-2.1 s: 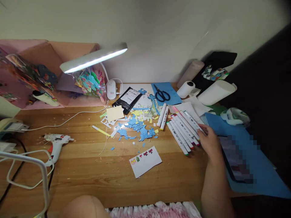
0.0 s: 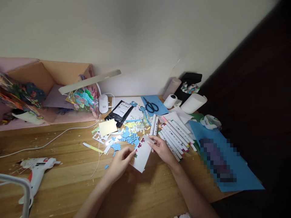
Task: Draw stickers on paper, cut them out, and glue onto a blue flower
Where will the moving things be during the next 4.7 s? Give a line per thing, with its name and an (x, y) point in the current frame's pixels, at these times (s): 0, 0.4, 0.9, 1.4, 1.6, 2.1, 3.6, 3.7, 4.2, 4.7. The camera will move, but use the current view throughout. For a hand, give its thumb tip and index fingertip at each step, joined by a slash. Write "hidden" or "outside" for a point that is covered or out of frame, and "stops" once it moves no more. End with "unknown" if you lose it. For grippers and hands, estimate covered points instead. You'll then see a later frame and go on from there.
white paper with drawn stickers: (142, 154) (131, 142) (124, 137) (120, 135) (118, 134) (125, 137) (128, 141) (130, 143) (132, 147) (131, 152)
black scissors: (150, 106) (150, 106) (150, 106) (161, 116) (146, 165) (136, 170) (140, 171) stops
left hand: (135, 151)/(135, 156) (131, 146)/(129, 148) (124, 142)/(121, 148) (117, 142)/(117, 150) (113, 141)/(114, 150) (122, 145)/(121, 154) (125, 147)/(129, 150) (127, 149)/(131, 151) (126, 147)/(127, 154) (127, 147)/(125, 156)
right hand: (148, 141)/(146, 139) (175, 130)/(173, 128) (153, 107)/(153, 105) (155, 115)/(153, 120) (151, 159)/(140, 172) (138, 165)/(132, 180) (139, 168)/(135, 180) (142, 165)/(134, 180) (139, 169)/(135, 181) (139, 168)/(134, 181)

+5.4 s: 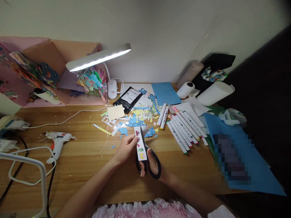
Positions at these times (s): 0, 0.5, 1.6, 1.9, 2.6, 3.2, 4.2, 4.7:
white paper with drawn stickers: (140, 144) (138, 145) (137, 133) (137, 133) (135, 135) (134, 137) (143, 147) (144, 148)
black scissors: (146, 154) (149, 145) (146, 151) (147, 152) (147, 152) (146, 155) (152, 160) (150, 157)
left hand: (140, 136)/(137, 144) (141, 137)/(138, 145) (136, 133)/(136, 141) (137, 135)/(135, 144) (136, 135)/(133, 144) (133, 137)/(129, 146) (143, 146)/(140, 159) (144, 146)/(139, 159)
right hand: (148, 147)/(142, 168) (150, 139)/(142, 152) (150, 149)/(140, 158) (151, 150)/(141, 158) (153, 152)/(143, 160) (152, 157)/(144, 163) (155, 157)/(140, 160) unknown

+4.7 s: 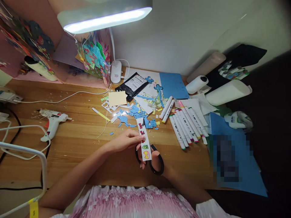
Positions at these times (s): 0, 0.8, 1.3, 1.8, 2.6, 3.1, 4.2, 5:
white paper with drawn stickers: (144, 139) (130, 127) (124, 127) (122, 132) (125, 127) (126, 125) (137, 136) (138, 138)
black scissors: (149, 149) (146, 145) (143, 149) (143, 154) (144, 149) (145, 147) (147, 153) (146, 159)
left hand: (145, 137)/(137, 149) (134, 125)/(131, 131) (124, 126)/(121, 130) (122, 130)/(116, 134) (125, 126)/(121, 129) (128, 124)/(123, 129) (139, 135)/(135, 144) (132, 121)/(130, 125)

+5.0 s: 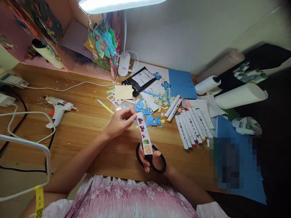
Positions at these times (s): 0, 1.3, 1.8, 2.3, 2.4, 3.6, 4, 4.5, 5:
white paper with drawn stickers: (144, 133) (152, 138) (156, 136) (149, 141) (139, 140) (133, 137) (131, 137) (124, 129) (131, 122)
black scissors: (149, 154) (147, 146) (148, 145) (148, 150) (148, 148) (148, 144) (148, 145) (146, 146) (150, 141)
left hand: (139, 115)/(136, 120) (140, 122)/(137, 127) (141, 122)/(138, 127) (141, 119)/(137, 125) (140, 118)/(136, 124) (145, 123)/(138, 130) (145, 123)/(137, 129) (137, 118)/(131, 126) (146, 122)/(141, 129)
right hand: (155, 153)/(143, 156) (167, 145)/(142, 152) (154, 142)/(141, 151) (150, 148)/(140, 154) (156, 151)/(141, 153) (160, 149)/(141, 150) (159, 150)/(142, 151) (156, 151)/(142, 153) (158, 145)/(143, 148)

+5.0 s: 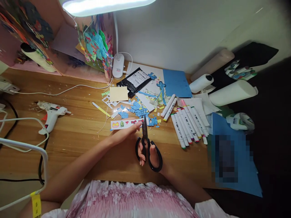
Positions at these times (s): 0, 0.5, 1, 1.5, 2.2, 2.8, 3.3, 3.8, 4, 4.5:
white paper with drawn stickers: (127, 124) (125, 125) (123, 123) (125, 125) (124, 113) (127, 113) (127, 112) (125, 112) (126, 112) (128, 112)
black scissors: (146, 142) (145, 144) (145, 144) (145, 144) (141, 150) (141, 150) (141, 150) (142, 148) (142, 148) (141, 151)
left hand: (141, 123)/(137, 130) (141, 123)/(137, 130) (140, 122)/(134, 130) (142, 123)/(136, 132) (129, 112)/(126, 126) (132, 113)/(127, 123) (131, 112)/(126, 122) (131, 113)/(130, 122) (130, 112)/(128, 123) (132, 112)/(124, 123)
right hand: (154, 146)/(140, 150) (156, 150)/(139, 151) (154, 152)/(140, 151) (154, 152)/(139, 152) (151, 158)/(139, 158) (149, 153)/(138, 159) (148, 153)/(139, 158) (151, 153)/(139, 156) (149, 154)/(140, 157) (148, 158)/(140, 159)

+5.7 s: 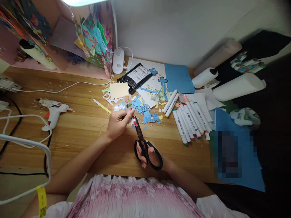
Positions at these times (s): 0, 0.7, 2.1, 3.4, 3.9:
white paper with drawn stickers: (130, 110) (136, 115) (151, 113) (135, 121) (133, 119)
right hand: (151, 149)/(139, 152) (148, 151)/(141, 155) (154, 145)/(141, 148) (157, 144)/(141, 151) (155, 148)/(145, 152)

